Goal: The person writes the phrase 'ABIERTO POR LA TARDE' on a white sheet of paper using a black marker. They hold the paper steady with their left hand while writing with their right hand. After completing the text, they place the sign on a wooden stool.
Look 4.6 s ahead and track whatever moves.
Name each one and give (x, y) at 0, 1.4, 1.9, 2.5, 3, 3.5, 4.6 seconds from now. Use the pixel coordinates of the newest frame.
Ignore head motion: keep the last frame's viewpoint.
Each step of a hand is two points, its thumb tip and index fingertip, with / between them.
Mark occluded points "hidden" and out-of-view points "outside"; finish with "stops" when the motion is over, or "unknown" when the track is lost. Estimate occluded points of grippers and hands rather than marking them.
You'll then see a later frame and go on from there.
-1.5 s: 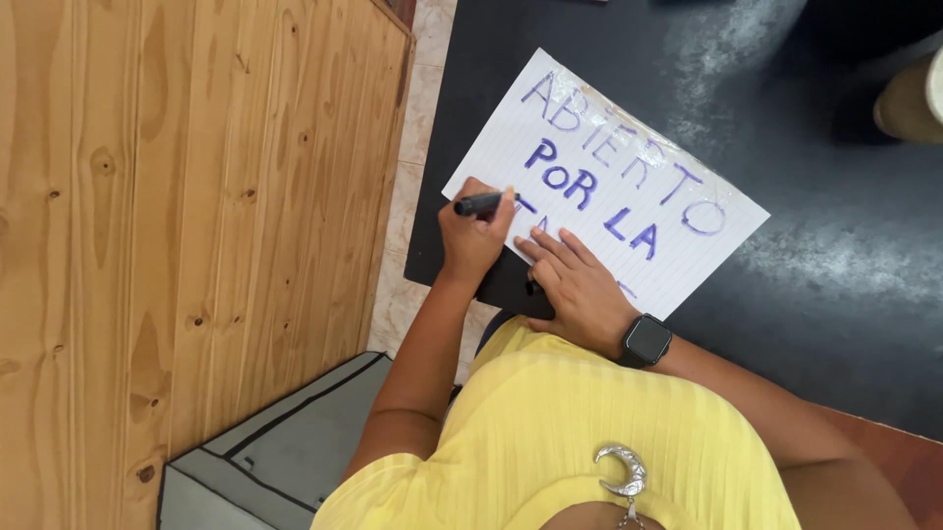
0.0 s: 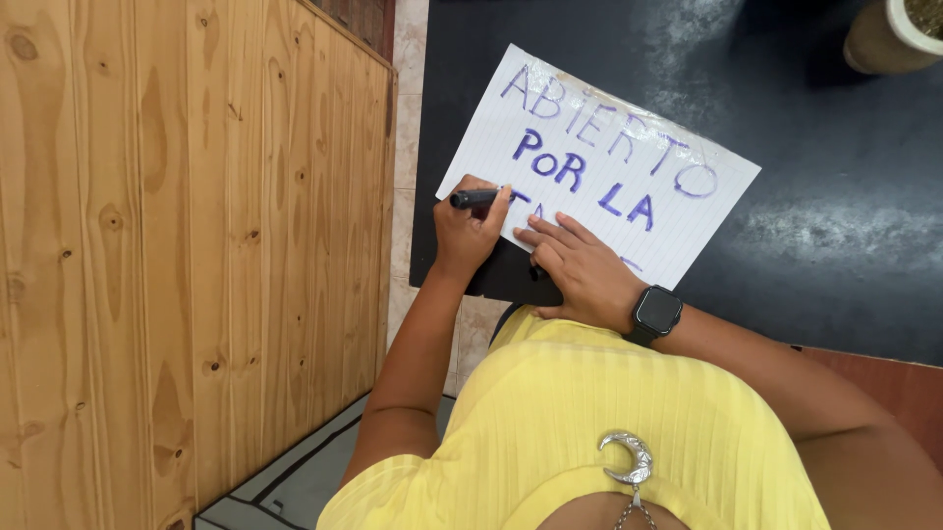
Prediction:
black marker: (477, 197) (443, 198) (505, 203) (510, 202) (505, 208) (508, 207) (506, 218)
black marker cap: (535, 272) (535, 272) (564, 282) stops
left hand: (503, 190)/(492, 204) (463, 187)/(465, 204) (530, 198)/(526, 201) (537, 195)/(528, 204) (532, 202)/(516, 219) (534, 203)/(520, 219) (530, 208)/(525, 212)
right hand: (535, 318)/(538, 269) (535, 318)/(540, 271) (553, 316)/(570, 279) stops

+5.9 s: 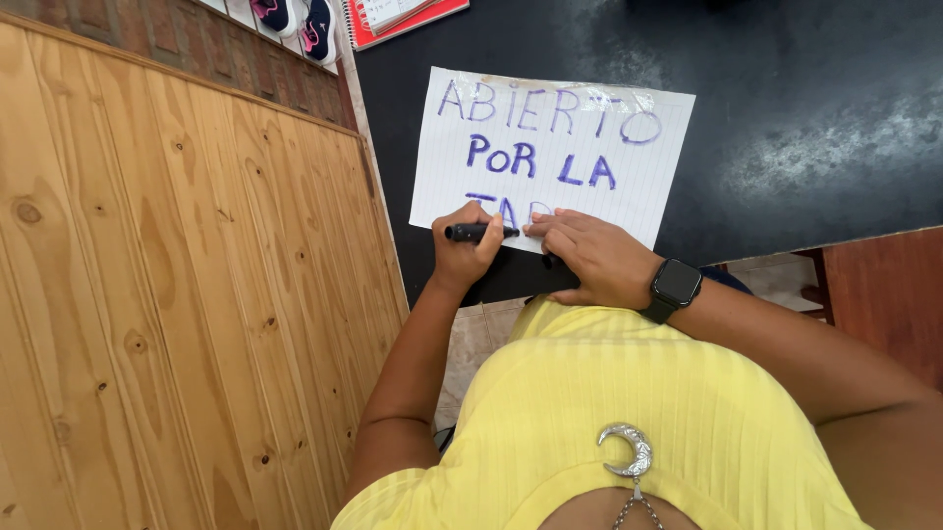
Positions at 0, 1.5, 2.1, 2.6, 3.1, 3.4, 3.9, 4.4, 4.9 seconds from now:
black marker: (477, 233) (452, 225) (462, 233) (493, 211) (495, 210) (496, 213) (484, 209) (486, 197) (502, 211)
black marker cap: (548, 261) (549, 261) (565, 274) (578, 268) stops
left hand: (496, 214)/(491, 232) (460, 205)/(462, 218) (474, 212)/(471, 236) (511, 192)/(503, 211) (513, 192)/(505, 214) (513, 194)/(507, 218) (512, 203)/(509, 197) (506, 195)/(508, 189) (529, 208)/(525, 210)
right hand: (552, 299)/(553, 257) (549, 300)/(551, 257) (556, 300)/(566, 266) (563, 295)/(579, 262) stops

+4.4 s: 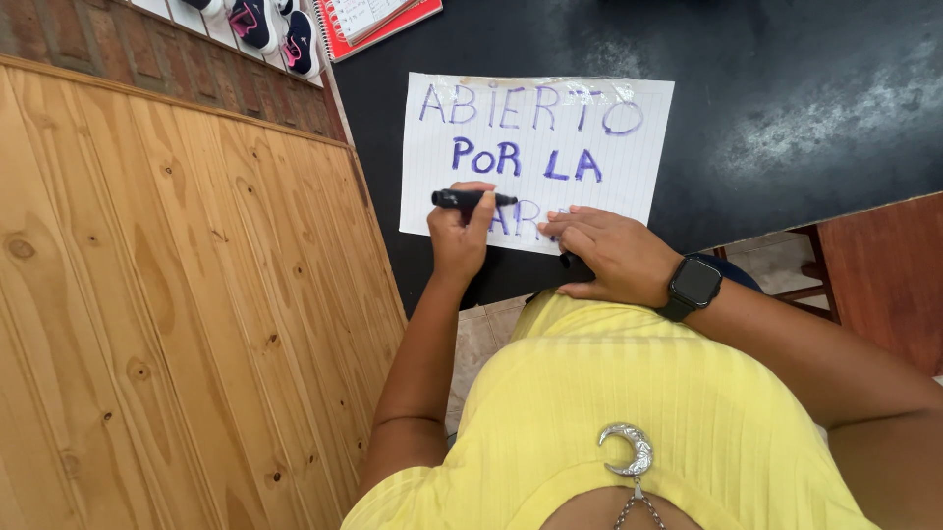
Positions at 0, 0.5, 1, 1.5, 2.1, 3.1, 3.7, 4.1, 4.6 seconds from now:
black marker: (471, 199) (489, 212) (491, 213) (491, 220) (483, 209) (500, 219) (479, 219) (500, 221) (512, 232)
left hand: (491, 196)/(493, 189) (515, 207)/(511, 209) (518, 209)/(512, 209) (516, 213)/(509, 216) (504, 198)/(502, 197) (527, 208)/(522, 210) (502, 205)/(502, 212) (524, 210)/(520, 215) (540, 225)/(534, 228)

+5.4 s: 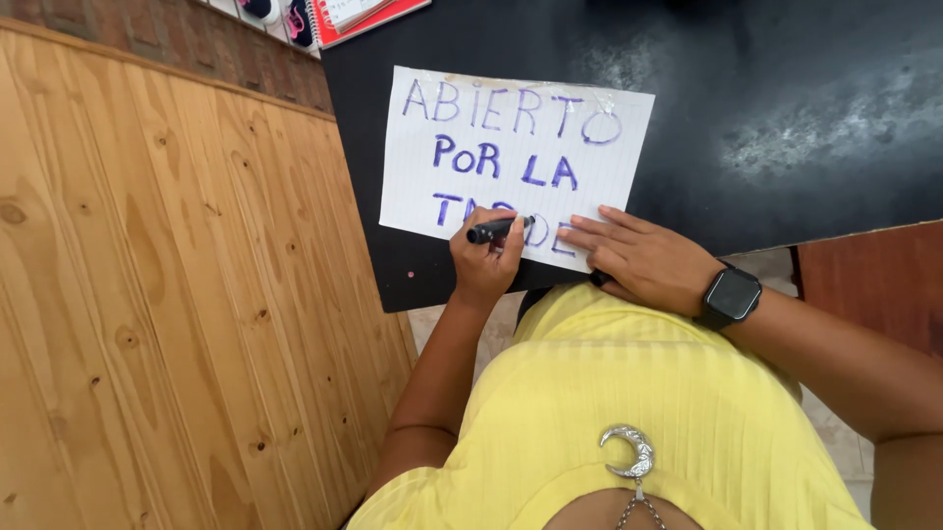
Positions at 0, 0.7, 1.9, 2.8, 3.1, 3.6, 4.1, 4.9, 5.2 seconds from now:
black marker: (497, 228) (502, 236) (506, 229) (496, 236) (494, 231) (534, 233) (552, 235) (526, 234) (530, 235)
black marker cap: (600, 277) (595, 274) (593, 273) (594, 270) (595, 269) (623, 275) stops
left hand: (519, 217)/(516, 216) (525, 225)/(521, 233) (531, 218)/(526, 215) (518, 227)/(514, 237) (516, 225)/(512, 233) (557, 222)/(554, 226) (577, 226)/(569, 224) (547, 221)/(546, 225) (556, 224)/(552, 229)
right hand: (590, 284)/(596, 264) (591, 283)/(594, 264) (587, 285)/(593, 263) (586, 287)/(593, 260) (587, 287)/(595, 260) (603, 286)/(621, 263) (608, 278)/(618, 267) (604, 285)/(620, 268) (604, 286)/(621, 268)

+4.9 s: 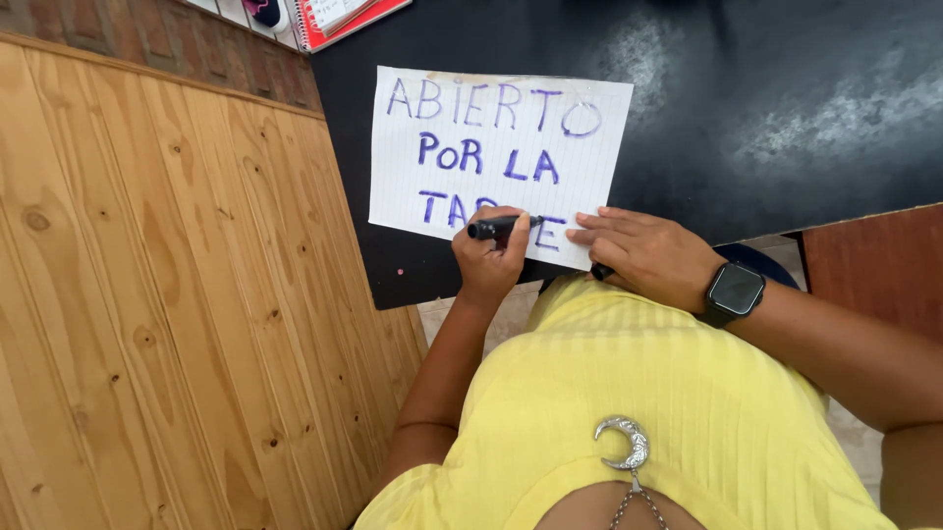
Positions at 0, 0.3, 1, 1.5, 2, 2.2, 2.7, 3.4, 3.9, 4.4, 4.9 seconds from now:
black marker: (501, 227) (506, 228) (506, 234) (516, 238) (526, 245) (516, 240) (518, 239) (473, 239) (321, 221) (318, 129) (330, 110)
black marker cap: (601, 271) (600, 270) (600, 270) (601, 269) (601, 269) (602, 269) (601, 271) (599, 271) (598, 261) (609, 234) (423, 171)
left hand: (521, 213)/(521, 217) (532, 216)/(528, 221) (532, 219)/(527, 229) (542, 229)/(536, 238) (553, 237)/(548, 242) (546, 232)/(538, 238) (541, 225)/(535, 231) (488, 222)/(492, 228) (332, 205)/(342, 200) (321, 120)/(336, 113) (334, 99)/(349, 95)
right hand: (582, 276)/(598, 258) (582, 278)/(600, 258) (583, 276)/(601, 258) (582, 276)/(601, 258) (580, 276)/(601, 260) (581, 277)/(602, 258) (580, 278)/(599, 260) (576, 278)/(596, 259) (574, 289)/(593, 249) (574, 268)/(601, 231) (422, 211)/(411, 144)

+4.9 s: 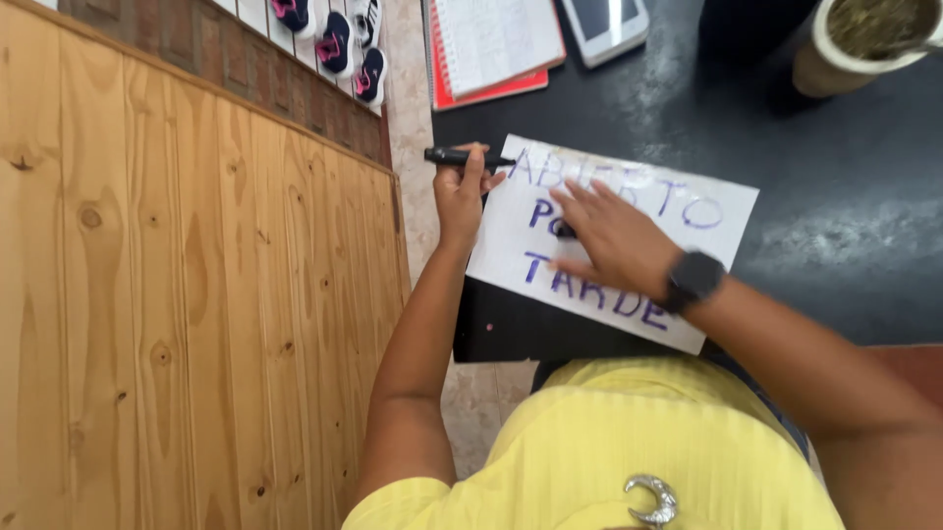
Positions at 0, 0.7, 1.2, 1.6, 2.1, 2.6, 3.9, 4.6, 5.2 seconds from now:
black marker: (467, 158) (484, 157) (488, 160) (479, 156) (482, 158) (476, 156) (488, 162) (491, 161) (505, 172)
black marker cap: (564, 230) (545, 173) (554, 155) (532, 158) (539, 148) (537, 146) (543, 137) stops
left hand: (477, 149)/(487, 148) (500, 153)/(497, 157) (507, 156)/(501, 161) (494, 151)/(497, 159) (500, 152)/(498, 158) (486, 149)/(492, 154) (506, 157)/(503, 162) (510, 159)/(509, 163) (525, 170)/(522, 167)
right hand: (554, 267)/(557, 203) (550, 199)/(545, 168) (558, 178)/(551, 157) (539, 172)/(539, 149) (536, 173)/(540, 146) (537, 160)/(541, 143) stops

